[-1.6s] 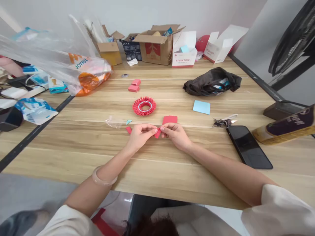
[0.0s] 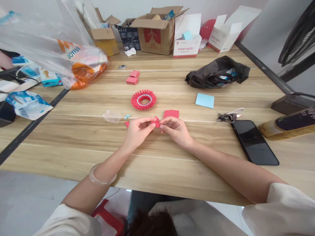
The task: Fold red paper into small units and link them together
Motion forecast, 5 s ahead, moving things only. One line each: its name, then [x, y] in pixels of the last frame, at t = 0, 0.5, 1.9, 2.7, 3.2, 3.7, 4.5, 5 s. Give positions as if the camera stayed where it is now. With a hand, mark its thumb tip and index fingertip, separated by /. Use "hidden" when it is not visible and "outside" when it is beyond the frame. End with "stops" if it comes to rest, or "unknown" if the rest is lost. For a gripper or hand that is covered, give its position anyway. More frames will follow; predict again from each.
left hand: [158, 125]/[158, 120] [160, 127]/[159, 122] [161, 128]/[157, 125] [160, 127]/[160, 125] [161, 126]/[158, 125] [160, 126]/[157, 122] [160, 126]/[158, 122] [163, 129]/[154, 126]
right hand: [160, 127]/[161, 125] [159, 127]/[162, 127] [161, 124]/[162, 128] [160, 127]/[163, 129] [160, 130]/[158, 132] [162, 131]/[156, 133] [159, 128]/[162, 133] [160, 127]/[162, 129]

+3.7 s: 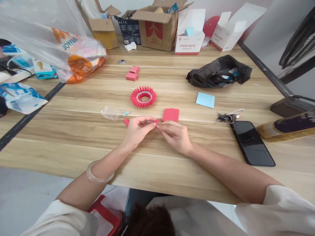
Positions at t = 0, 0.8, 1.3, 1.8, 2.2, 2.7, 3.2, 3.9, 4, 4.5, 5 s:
small red folded paper unit: [157, 123] [157, 123] [160, 127] [161, 129] [158, 127] [160, 127] [162, 128] [157, 123] [158, 123] [159, 124] [158, 127]
left hand: [160, 125]/[157, 120] [160, 125]/[158, 121] [162, 128]/[154, 125] [161, 131]/[162, 129] [160, 129]/[159, 126] [161, 127]/[161, 124] [163, 130]/[163, 127] [158, 124]/[156, 119] [159, 125]/[155, 122] [161, 126]/[156, 127] [158, 128]/[158, 128]
right hand: [161, 130]/[156, 131] [159, 127]/[161, 132] [159, 126]/[161, 128] [161, 129]/[165, 131] [161, 129]/[159, 133] [159, 126]/[160, 126] [160, 126]/[164, 129] [157, 126]/[160, 130] [159, 125]/[161, 128] [158, 126]/[161, 128] [158, 128]/[159, 132]

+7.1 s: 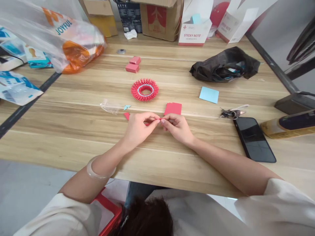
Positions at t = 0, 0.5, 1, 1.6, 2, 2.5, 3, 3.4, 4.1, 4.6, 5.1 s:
chain of linked red paper units: [127, 116] [127, 116] [127, 116] [127, 116] [127, 116] [127, 116] [127, 116] [127, 116] hidden hidden [144, 121]
left hand: [159, 121]/[160, 120] [160, 122]/[160, 120] [159, 122]/[160, 120] [160, 122]/[161, 119] [160, 121]/[161, 121] [158, 120]/[156, 121] [162, 123]/[160, 120] [162, 121]/[157, 118] [159, 121]/[152, 122] [156, 121]/[154, 118] [152, 127]/[149, 127]

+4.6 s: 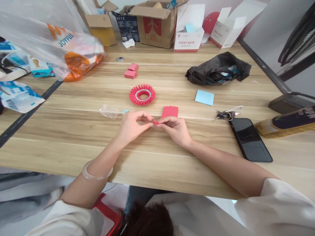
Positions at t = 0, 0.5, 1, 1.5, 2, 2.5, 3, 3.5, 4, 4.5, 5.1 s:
chain of linked red paper units: hidden [141, 124] [140, 120] [145, 121] [141, 122] [141, 123] [143, 124] [141, 124] [148, 126] [145, 124] [145, 122]
left hand: [153, 124]/[151, 121] [150, 130]/[147, 130] [149, 123]/[149, 122] [147, 122]/[148, 123] [147, 122]/[147, 122] [152, 126]/[148, 124] [151, 124]/[148, 124] [156, 128]/[148, 122] [155, 127]/[151, 127] [156, 128]/[150, 126] [150, 122]/[150, 117]

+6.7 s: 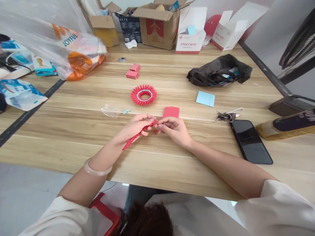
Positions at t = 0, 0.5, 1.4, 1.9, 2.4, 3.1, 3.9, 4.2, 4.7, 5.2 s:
chain of linked red paper units: [138, 134] [140, 134] [139, 134] [136, 133] [137, 132] [137, 133] [136, 134] [136, 134] [134, 137] [135, 139]
right hand: [158, 127]/[158, 126] [159, 124]/[158, 125] [161, 122]/[161, 123] [161, 122]/[160, 121] [161, 122]/[162, 121] [161, 123]/[163, 122] [161, 123]/[162, 123] [161, 123]/[162, 123] [159, 125]/[160, 124] [159, 126]/[159, 125]

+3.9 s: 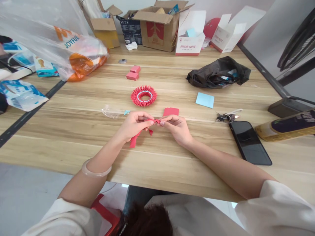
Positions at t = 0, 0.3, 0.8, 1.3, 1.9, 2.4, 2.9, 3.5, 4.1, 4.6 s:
small red folded paper unit: [158, 122] [158, 122] [157, 123] [157, 124] [157, 125] [156, 124] [156, 125] [155, 132] [156, 126] [158, 122]
chain of linked red paper units: [136, 134] [136, 135] [134, 138] [135, 140] [135, 141] [144, 127] [137, 142] [127, 150] [134, 143] [142, 125]
left hand: [156, 123]/[154, 123] [155, 123]/[153, 122] [155, 125]/[153, 125] [155, 126]/[154, 126] [156, 127]/[155, 128] [157, 127]/[156, 125] [153, 122]/[155, 124] [155, 128]/[158, 132] [152, 120]/[153, 126] [153, 123]/[156, 123]
right hand: [161, 124]/[162, 123] [161, 124]/[162, 124] [159, 125]/[160, 125] [158, 127]/[159, 126] [158, 127]/[159, 127] [158, 126]/[159, 126] [158, 127]/[158, 126] [156, 131]/[156, 131] [157, 127]/[158, 127] [160, 124]/[160, 122]

